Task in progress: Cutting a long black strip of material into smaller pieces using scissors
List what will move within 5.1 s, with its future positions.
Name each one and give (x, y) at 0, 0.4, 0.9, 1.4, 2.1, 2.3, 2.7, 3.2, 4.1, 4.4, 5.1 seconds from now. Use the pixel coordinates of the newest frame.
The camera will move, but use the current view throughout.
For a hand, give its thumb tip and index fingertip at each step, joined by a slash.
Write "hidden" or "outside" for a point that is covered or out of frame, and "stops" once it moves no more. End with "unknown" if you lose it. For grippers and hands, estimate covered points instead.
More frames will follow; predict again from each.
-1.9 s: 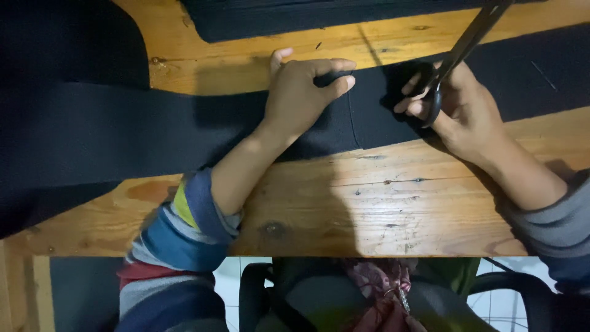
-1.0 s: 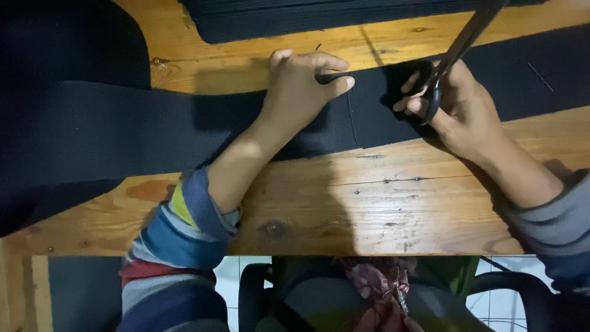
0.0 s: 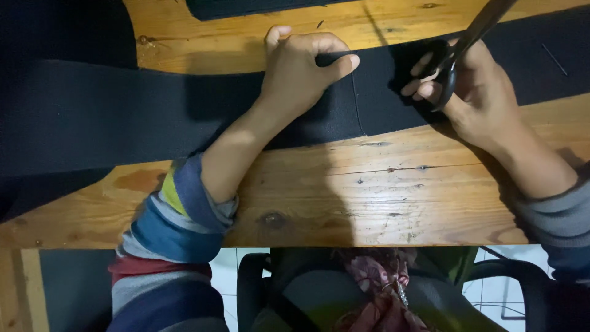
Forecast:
black-handled scissors: (455, 52) (464, 54) (463, 49) (486, 31) (473, 50) (461, 52) (459, 52) (465, 50) (465, 63) (452, 70) (448, 63)
long black elastic strip: (330, 109) (331, 109) (332, 108) (356, 100) stops
left hand: (357, 59)/(349, 67) (357, 60)/(352, 67) (359, 58)/(351, 68) (383, 43)/(377, 51) (390, 39)/(388, 43) (391, 41)/(386, 42) (390, 40)/(387, 40) (389, 40)/(384, 41) (387, 39)/(381, 36) (388, 38)/(382, 41) (387, 39)/(381, 43)
right hand: (419, 88)/(434, 60) (428, 86)/(444, 57) (428, 79)/(442, 54) (452, 57)/(467, 34) (436, 85)/(448, 62) (427, 85)/(431, 64) (421, 85)/(427, 64) (426, 84)/(434, 63) (438, 91)/(442, 70) (429, 97)/(429, 73) (424, 94)/(425, 72)

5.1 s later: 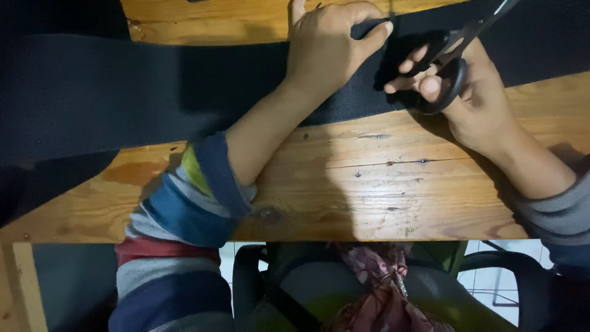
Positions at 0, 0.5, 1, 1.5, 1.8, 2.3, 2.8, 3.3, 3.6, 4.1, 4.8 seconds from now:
black-handled scissors: (453, 52) (458, 45) (457, 45) (457, 45) (457, 45) (457, 44) (473, 47) (473, 43) (490, 37) (465, 40) (465, 40)
left hand: (388, 24)/(381, 29) (387, 26)/(381, 30) (388, 28)/(377, 33) (389, 28)/(393, 12) (389, 28)/(393, 19) (387, 29)/(368, 46) (383, 30)/(375, 40) (383, 31)/(372, 40) (384, 31)/(376, 34) stops
right hand: (426, 85)/(427, 61) (433, 80)/(432, 54) (429, 80)/(423, 58) (429, 80)/(425, 58) (430, 82)/(423, 60) (430, 80)/(424, 56) (446, 78)/(442, 54) (446, 70)/(444, 49) (455, 76)/(449, 51) (432, 78)/(422, 59) (434, 81)/(425, 63)

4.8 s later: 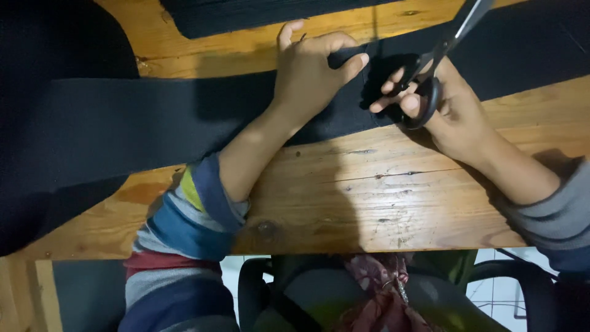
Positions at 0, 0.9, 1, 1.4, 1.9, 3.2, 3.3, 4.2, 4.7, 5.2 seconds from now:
black-handled scissors: (431, 65) (445, 69) (444, 72) (436, 78) (419, 176) (391, 163) stops
left hand: (365, 57)/(358, 58) (362, 57)/(357, 50) (361, 57)/(355, 49) (362, 56)/(355, 52) (360, 55)/(357, 48) (365, 53)/(359, 44) (365, 52)/(358, 44) (364, 52)/(359, 43) stops
right hand: (406, 102)/(399, 85) (419, 103)/(419, 81) (414, 104)/(413, 85) (425, 113)/(407, 103) (435, 209)/(418, 212) (404, 179)/(382, 193) (405, 177)/(381, 191) (402, 177)/(388, 208) (404, 178)/(398, 194) (405, 179)/(406, 195)

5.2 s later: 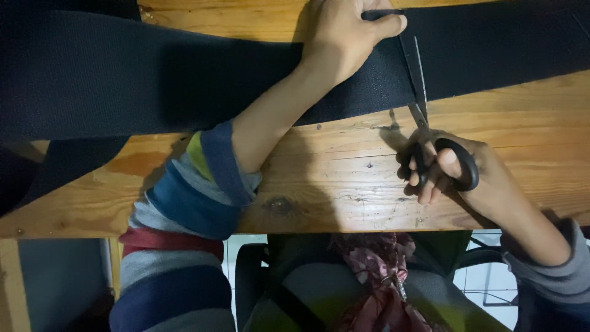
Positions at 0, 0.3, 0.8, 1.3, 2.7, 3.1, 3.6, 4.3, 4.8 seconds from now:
right hand: (442, 153)/(432, 173) (441, 154)/(434, 179) (444, 155)/(432, 172) (443, 154)/(433, 189) (441, 146)/(419, 169) (438, 151)/(420, 163) (427, 147)/(409, 161) (436, 144)/(413, 156) (433, 147)/(414, 159)

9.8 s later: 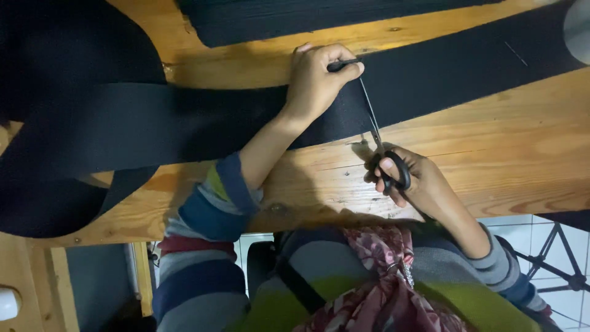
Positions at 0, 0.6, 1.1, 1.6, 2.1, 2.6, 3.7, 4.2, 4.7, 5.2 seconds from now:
black-handled scissors: (381, 149) (381, 148) (381, 150) (381, 149) (380, 148) (380, 146) (378, 141) (378, 138) stops
left hand: (363, 65)/(355, 70) (363, 66)/(371, 54) (363, 56)/(366, 58) (363, 54)/(366, 57) (350, 58)/(368, 56) (354, 60)/(373, 55) (352, 58)/(370, 55) (355, 61)/(371, 57) stops

